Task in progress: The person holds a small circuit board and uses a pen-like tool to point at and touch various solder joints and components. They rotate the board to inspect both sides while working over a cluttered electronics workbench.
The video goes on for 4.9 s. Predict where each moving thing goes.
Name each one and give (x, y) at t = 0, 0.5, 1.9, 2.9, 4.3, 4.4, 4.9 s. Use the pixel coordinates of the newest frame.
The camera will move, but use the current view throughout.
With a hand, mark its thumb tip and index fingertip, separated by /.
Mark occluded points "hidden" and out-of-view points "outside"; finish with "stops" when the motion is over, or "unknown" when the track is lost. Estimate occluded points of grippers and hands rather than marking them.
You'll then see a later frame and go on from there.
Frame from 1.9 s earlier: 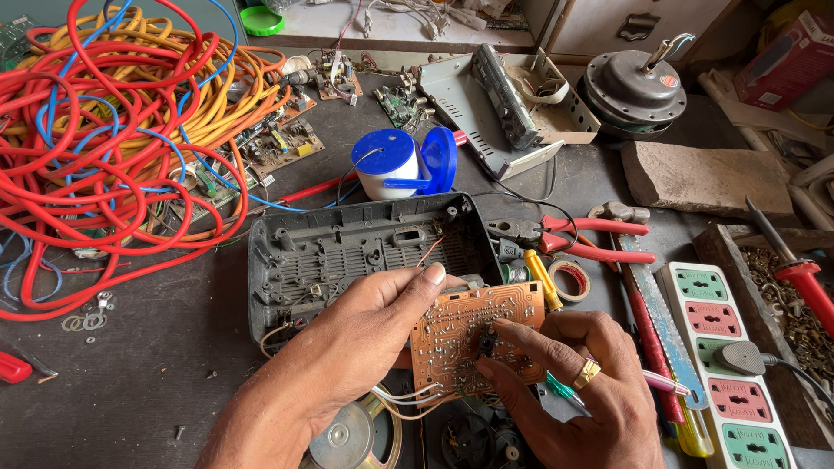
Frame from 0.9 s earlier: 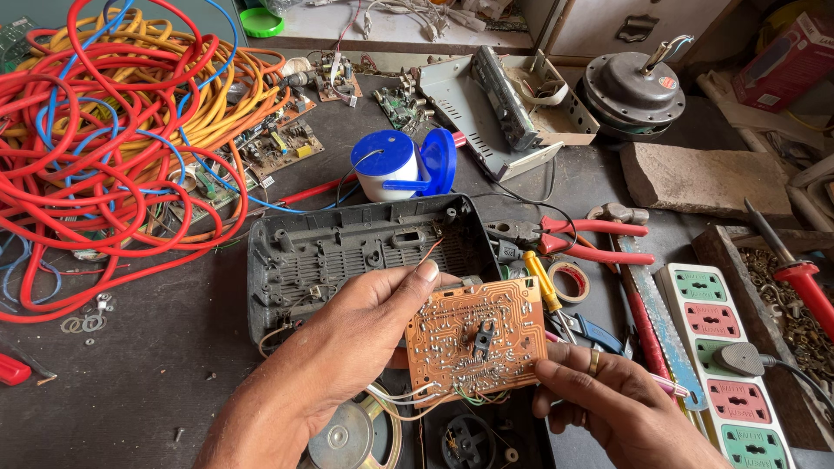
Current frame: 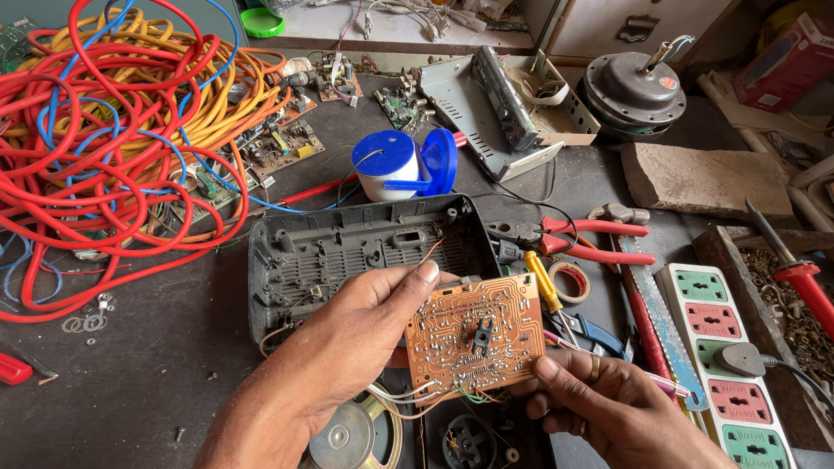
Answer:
left hand: (428, 267)/(462, 306) (429, 266)/(461, 310) (458, 327)/(457, 282) (440, 361)/(463, 292) (436, 366)/(458, 294) (442, 365)/(466, 292) (429, 363)/(449, 294)
right hand: (549, 359)/(526, 380) (557, 361)/(527, 355) (554, 360)/(528, 364) (563, 365)/(532, 361) stops

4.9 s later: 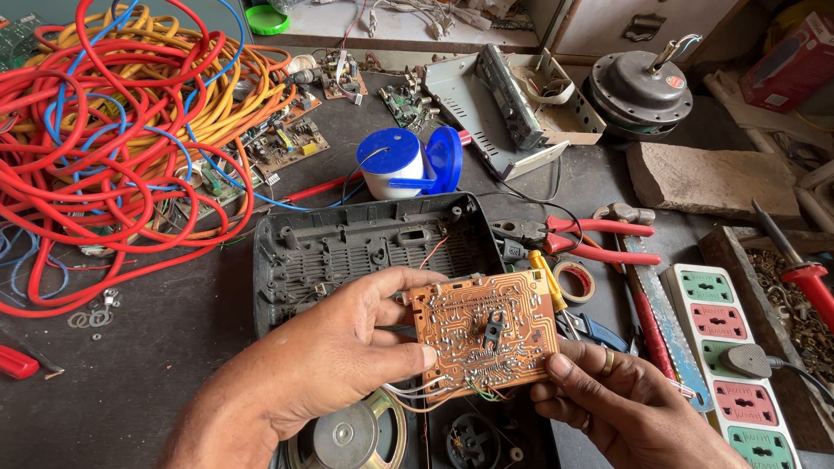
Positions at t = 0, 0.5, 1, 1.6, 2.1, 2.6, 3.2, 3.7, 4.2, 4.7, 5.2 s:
orange-brown circuit board: (485, 335) (482, 333) (487, 330) (487, 329) (486, 329) (487, 329) (485, 330) (492, 346) (496, 375) (488, 372) (492, 362)
left hand: (433, 360)/(453, 291) (427, 358)/(458, 287) (426, 359)/(441, 270) (420, 356)/(435, 281) (421, 348)/(431, 279) (423, 348)/(438, 281) (421, 349)/(438, 282) (419, 374)/(442, 276) (417, 365)/(452, 283) (415, 352)/(455, 293) (439, 353)/(438, 288)
right hand: (566, 361)/(539, 356) (566, 363)/(538, 359) (565, 359)/(541, 357) (566, 361)/(540, 357) (565, 360)/(538, 355) (565, 361)/(540, 355) (566, 361)/(539, 356) (572, 385)/(555, 364) (578, 382)/(552, 348) (588, 364)/(550, 344) (566, 362)/(560, 346)

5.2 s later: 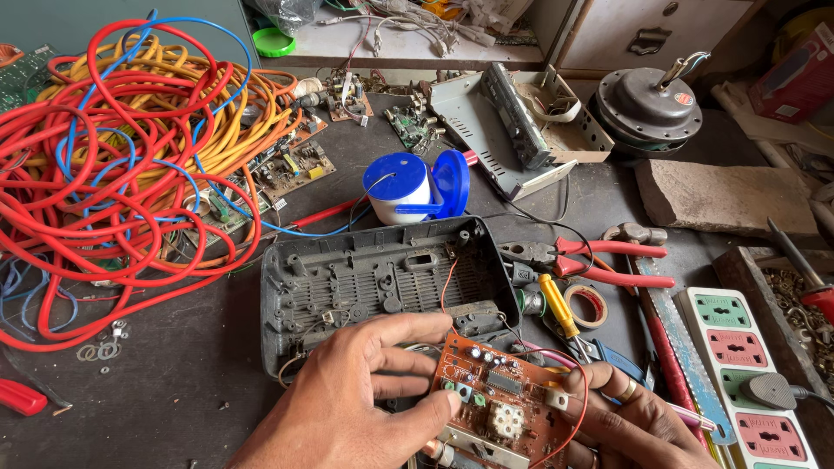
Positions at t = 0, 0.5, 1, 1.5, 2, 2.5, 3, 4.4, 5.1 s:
orange-brown circuit board: (503, 404) (500, 409) (498, 411) (500, 409) (497, 411) (499, 411) (501, 413) (517, 408) (487, 336)
left hand: (448, 402)/(446, 327) (456, 408)/(454, 333) (451, 407)/(447, 333) (462, 406)/(459, 331) (443, 389)/(450, 338) (456, 407)/(450, 340) (451, 405)/(449, 345) (422, 428)/(453, 343) (438, 352)/(444, 347)
right hand: (581, 400)/(574, 384) (576, 404)/(577, 379) (583, 409)/(576, 376) (573, 404)/(574, 374) (576, 401)/(575, 375) (582, 400)/(576, 373) (580, 401)/(573, 374) (593, 381)/(561, 365) (572, 339)/(548, 335)

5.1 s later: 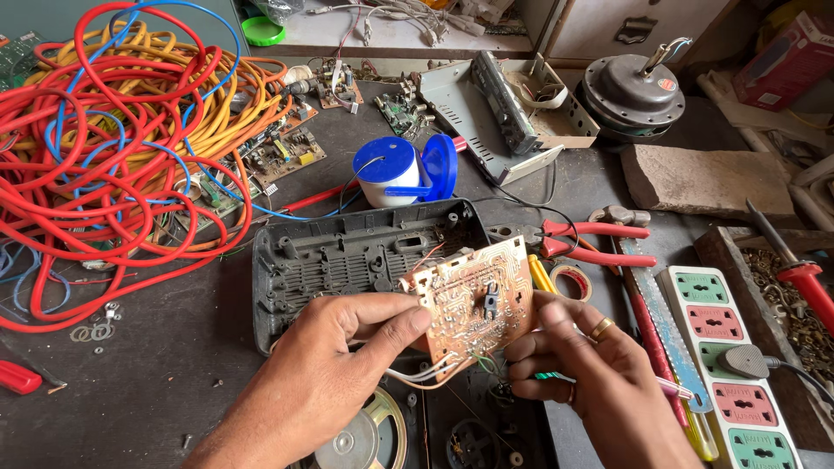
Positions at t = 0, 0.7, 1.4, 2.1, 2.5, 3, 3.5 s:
red-handled soldering iron: (799, 271) (799, 271) (799, 271) (799, 254) (797, 259) (761, 222) (738, 207)
left hand: (426, 319)/(432, 317) (416, 319)/(430, 318) (424, 318)/(424, 319) (414, 303)/(416, 295) (416, 309)/(420, 310) (416, 311)/(411, 308) (406, 310)/(407, 309)
right hand: (556, 310)/(534, 309) (548, 326)/(539, 325) (558, 328)/(556, 322) outside/(822, 302) outside (787, 233)/(784, 217) (752, 217)/(759, 206)

